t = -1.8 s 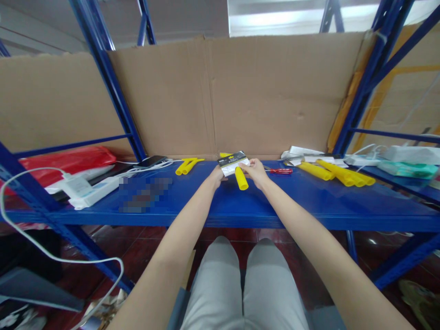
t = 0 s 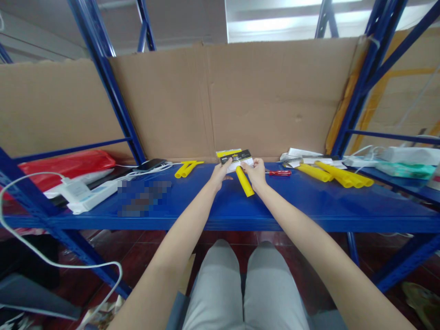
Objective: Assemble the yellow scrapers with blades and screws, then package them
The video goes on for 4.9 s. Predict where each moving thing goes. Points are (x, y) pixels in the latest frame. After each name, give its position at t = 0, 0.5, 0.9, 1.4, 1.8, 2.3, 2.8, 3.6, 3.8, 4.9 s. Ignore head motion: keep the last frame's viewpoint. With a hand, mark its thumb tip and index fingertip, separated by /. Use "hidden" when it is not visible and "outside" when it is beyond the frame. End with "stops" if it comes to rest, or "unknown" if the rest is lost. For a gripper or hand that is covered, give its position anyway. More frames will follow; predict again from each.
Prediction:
assembled yellow scraper: (243, 178) (246, 175) (248, 180) (246, 180) (246, 180) (242, 180) (240, 182) (241, 181) (244, 181) (302, 172)
black and white packaging card: (237, 160) (243, 158) (246, 158) (248, 161) (244, 164) (243, 163) (239, 161) (236, 161) (238, 160) (291, 157)
left hand: (233, 158)/(234, 161) (249, 172)/(246, 170) (252, 186)/(249, 183) (247, 184)/(248, 183) (247, 184)/(247, 183) (248, 176)/(240, 160) (246, 179)/(241, 155) (244, 179)/(234, 156) (244, 180)/(238, 155) (233, 169)/(231, 162)
right hand: (241, 161)/(251, 162) (247, 159)/(257, 161) (249, 158)/(257, 160) (253, 160)/(261, 153) (252, 158)/(251, 160) (251, 158)/(251, 159) (246, 158)/(245, 155) (235, 173)/(231, 168) (238, 173)/(235, 167) (290, 166)/(291, 165)

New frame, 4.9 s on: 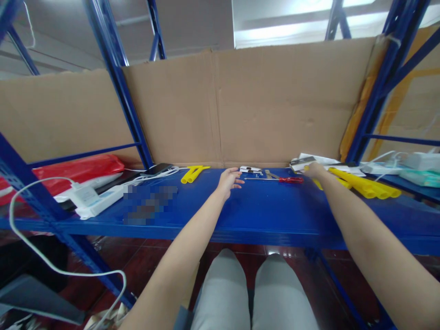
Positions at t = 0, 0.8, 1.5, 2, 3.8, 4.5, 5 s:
yellow scraper handle: (195, 173) (195, 173) (200, 171) (202, 170) (205, 182) (219, 170) (235, 176)
left hand: (241, 175)/(239, 167) (209, 159)/(211, 148) unknown
right hand: (301, 172)/(302, 170) (299, 165)/(306, 148) (293, 169)/(296, 154) (293, 169)/(296, 154) (289, 171)/(289, 159) (283, 179)/(280, 179) (279, 175)/(278, 178)

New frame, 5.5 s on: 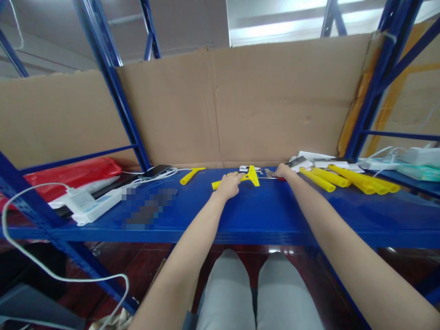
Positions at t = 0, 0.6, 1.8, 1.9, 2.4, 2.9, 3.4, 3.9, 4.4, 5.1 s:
silver scraper blade: (270, 172) (272, 166) (261, 175) (262, 175) (261, 174) (260, 176) (260, 176) (261, 177) (265, 174) (264, 169)
left hand: (237, 181)/(244, 174) (238, 182)/(246, 173) (242, 183)/(250, 174) (242, 183)/(250, 173) (245, 183)/(255, 171) (246, 182)/(256, 178) stops

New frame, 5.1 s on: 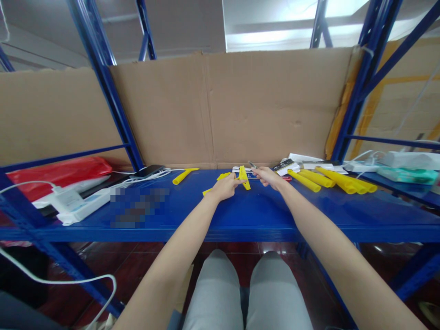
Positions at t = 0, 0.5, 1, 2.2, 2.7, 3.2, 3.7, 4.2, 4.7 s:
silver scraper blade: (254, 170) (254, 175) (252, 174) (249, 176) (250, 175) (249, 176) (249, 175) (248, 177) (249, 180)
right hand: (250, 165)/(255, 173) (252, 175)/(253, 176) (250, 174)/(253, 176) (250, 174)/(252, 171) (250, 176)/(250, 165) (248, 178)/(246, 169) (247, 176)/(247, 172) (246, 187)/(250, 188) (246, 187)/(251, 187)

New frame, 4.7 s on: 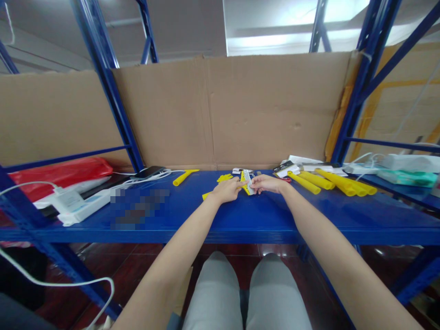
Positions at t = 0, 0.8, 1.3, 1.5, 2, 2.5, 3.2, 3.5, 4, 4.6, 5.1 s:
yellow scraper handle: (230, 187) (228, 186) (208, 184) (205, 185) (207, 186) (217, 182) (217, 184) (217, 185) (218, 184) (230, 186) (231, 186)
silver scraper blade: (249, 182) (245, 179) (219, 167) (215, 167) (220, 169) (234, 168) (236, 173) (236, 173) (237, 175) (249, 182) (251, 185)
yellow clamp plate: (224, 179) (224, 179) (224, 179) (224, 179) (223, 182) (227, 193) (238, 192) (240, 188) (253, 178) stops
left hand: (239, 188)/(249, 181) (236, 185)/(244, 178) (217, 177)/(217, 168) (215, 177)/(214, 167) (217, 179)/(217, 168) (226, 176)/(232, 167) (228, 181)/(235, 173) (228, 181)/(235, 174) (229, 182)/(237, 175) (239, 187)/(246, 181) (239, 186)/(246, 179)
right hand: (247, 188)/(251, 189) (249, 182)/(252, 185) (243, 182)/(238, 180) (234, 183)/(230, 182) (231, 183)/(227, 185) (231, 194)/(230, 196) (245, 194)/(243, 194) (248, 189)/(245, 190) (257, 179)/(256, 182) (251, 176)/(253, 180) (252, 176)/(256, 177)

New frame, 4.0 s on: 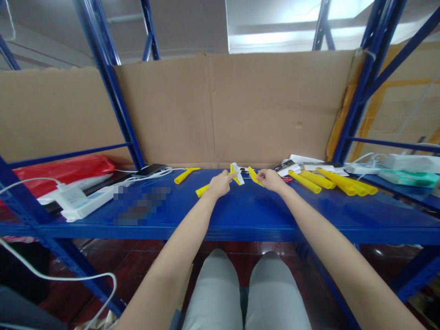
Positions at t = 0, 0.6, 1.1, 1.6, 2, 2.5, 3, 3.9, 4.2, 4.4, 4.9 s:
yellow scraper handle: (219, 182) (231, 184) (232, 185) (232, 185) (232, 185) (232, 185) (232, 185) (231, 183) (230, 183) (230, 182) (227, 184)
silver scraper blade: (238, 173) (250, 181) (252, 183) (252, 183) hidden hidden hidden hidden (250, 178) (250, 178) (246, 179)
yellow clamp plate: (254, 176) (252, 176) (253, 176) (253, 175) (249, 178) (248, 179) (249, 180) (248, 178) (247, 178) (247, 178) (243, 179)
left hand: (230, 180)/(237, 173) (240, 185)/(247, 179) (240, 185)/(247, 178) (240, 185)/(247, 174) (241, 185)/(246, 172) (241, 186)/(248, 177) (240, 185)/(246, 178) (239, 183)/(248, 177) (238, 183)/(247, 179) (237, 183)/(246, 178) (235, 184)/(242, 179)
right hand: (257, 177)/(256, 181) (252, 175)/(254, 178) (253, 174)/(257, 176) (250, 173)/(256, 176) (250, 177)/(251, 178) (249, 177)/(253, 179) (255, 175)/(254, 177) (248, 180)/(253, 182) (252, 178)/(254, 180) (252, 178)/(253, 180) (264, 178)/(260, 178)

